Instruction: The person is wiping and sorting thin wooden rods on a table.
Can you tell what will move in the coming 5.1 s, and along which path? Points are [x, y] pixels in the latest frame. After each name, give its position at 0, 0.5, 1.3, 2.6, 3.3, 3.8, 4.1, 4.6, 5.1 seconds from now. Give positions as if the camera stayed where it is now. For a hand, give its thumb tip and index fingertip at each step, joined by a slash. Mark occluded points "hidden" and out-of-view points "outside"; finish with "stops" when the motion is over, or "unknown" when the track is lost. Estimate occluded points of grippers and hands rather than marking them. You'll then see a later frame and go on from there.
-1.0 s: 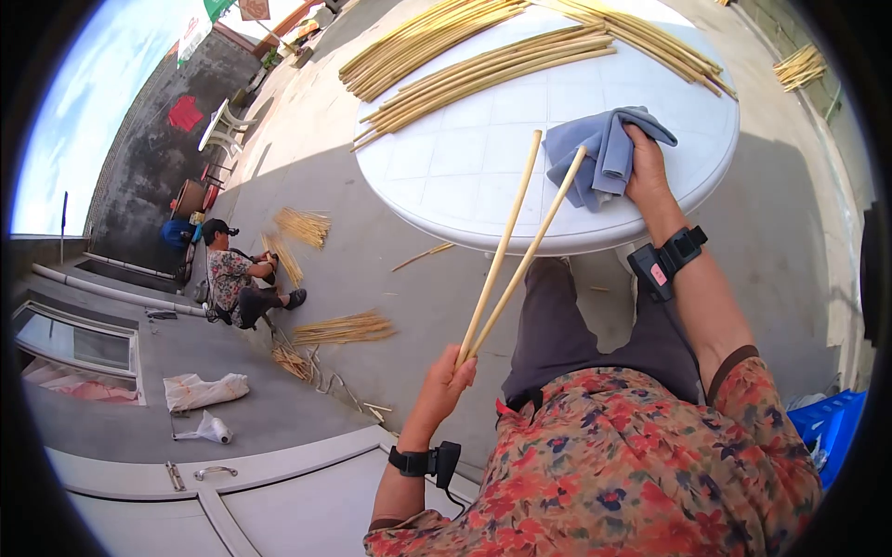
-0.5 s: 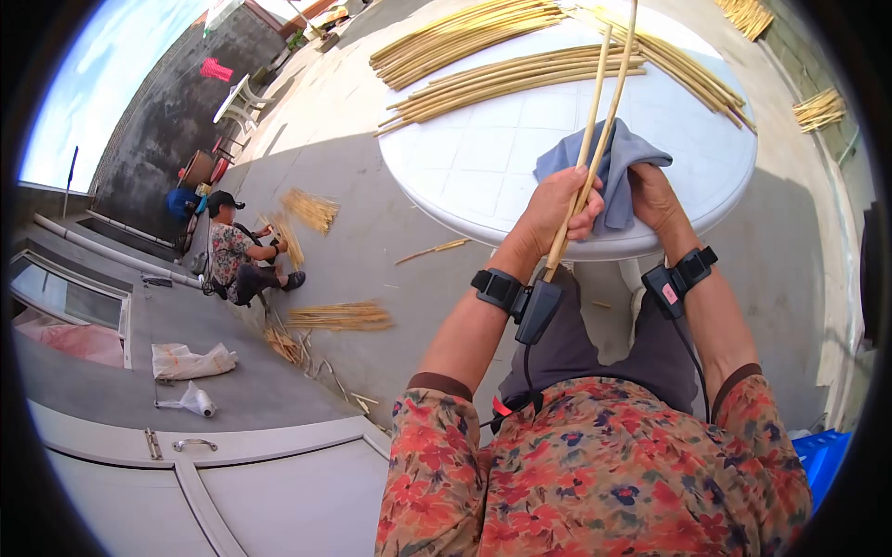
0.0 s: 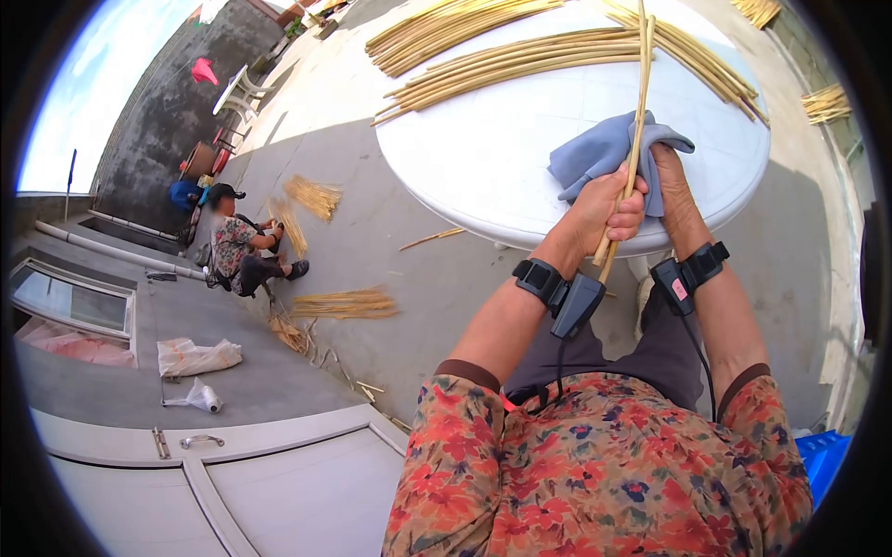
pair of thin wooden rods: [636, 150] [597, 230] [435, 186] [631, 171] [584, 242] [541, 180] [614, 146] [601, 187] [547, 249]
blue-gray cloth: [610, 157] [615, 166] [621, 155] [622, 162] [636, 153] [620, 159] [617, 160] [623, 166] [642, 154]
left hand: [623, 160]/[641, 186] [552, 272]/[557, 302] [406, 300]/[418, 314] [586, 231]/[599, 189] [490, 342]/[500, 312] [517, 248]/[524, 239] [596, 187]/[598, 189] [566, 244]/[572, 246] [473, 342]/[476, 338]
right hand: [642, 135]/[630, 142] [647, 128]/[638, 127] [645, 126]/[638, 117] [649, 133]/[645, 125] [666, 126]/[664, 118] [639, 139]/[629, 124] [623, 155]/[611, 141] [638, 140]/[633, 127] [667, 128]/[657, 121]

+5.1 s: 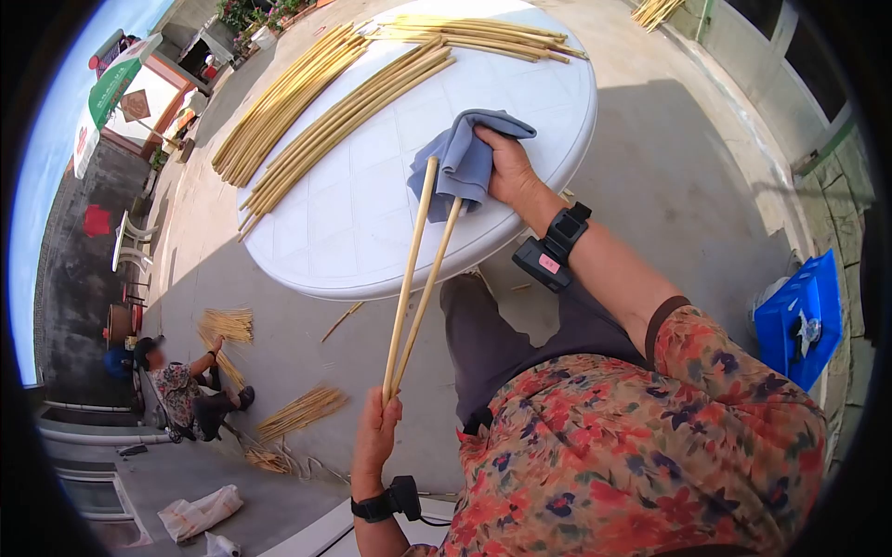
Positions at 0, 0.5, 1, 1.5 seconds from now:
pair of thin wooden rods: [418, 285] [330, 306] [389, 172] [442, 177]
blue-gray cloth: [461, 157] [462, 151] [444, 198] [450, 210]
left hand: [394, 397]/[396, 392] [348, 407]/[351, 403] [390, 256]/[402, 254] [435, 250]/[444, 249]
right hand: [473, 121]/[463, 119] [487, 116]/[478, 110] [433, 214]/[414, 194] [458, 234]/[447, 218]

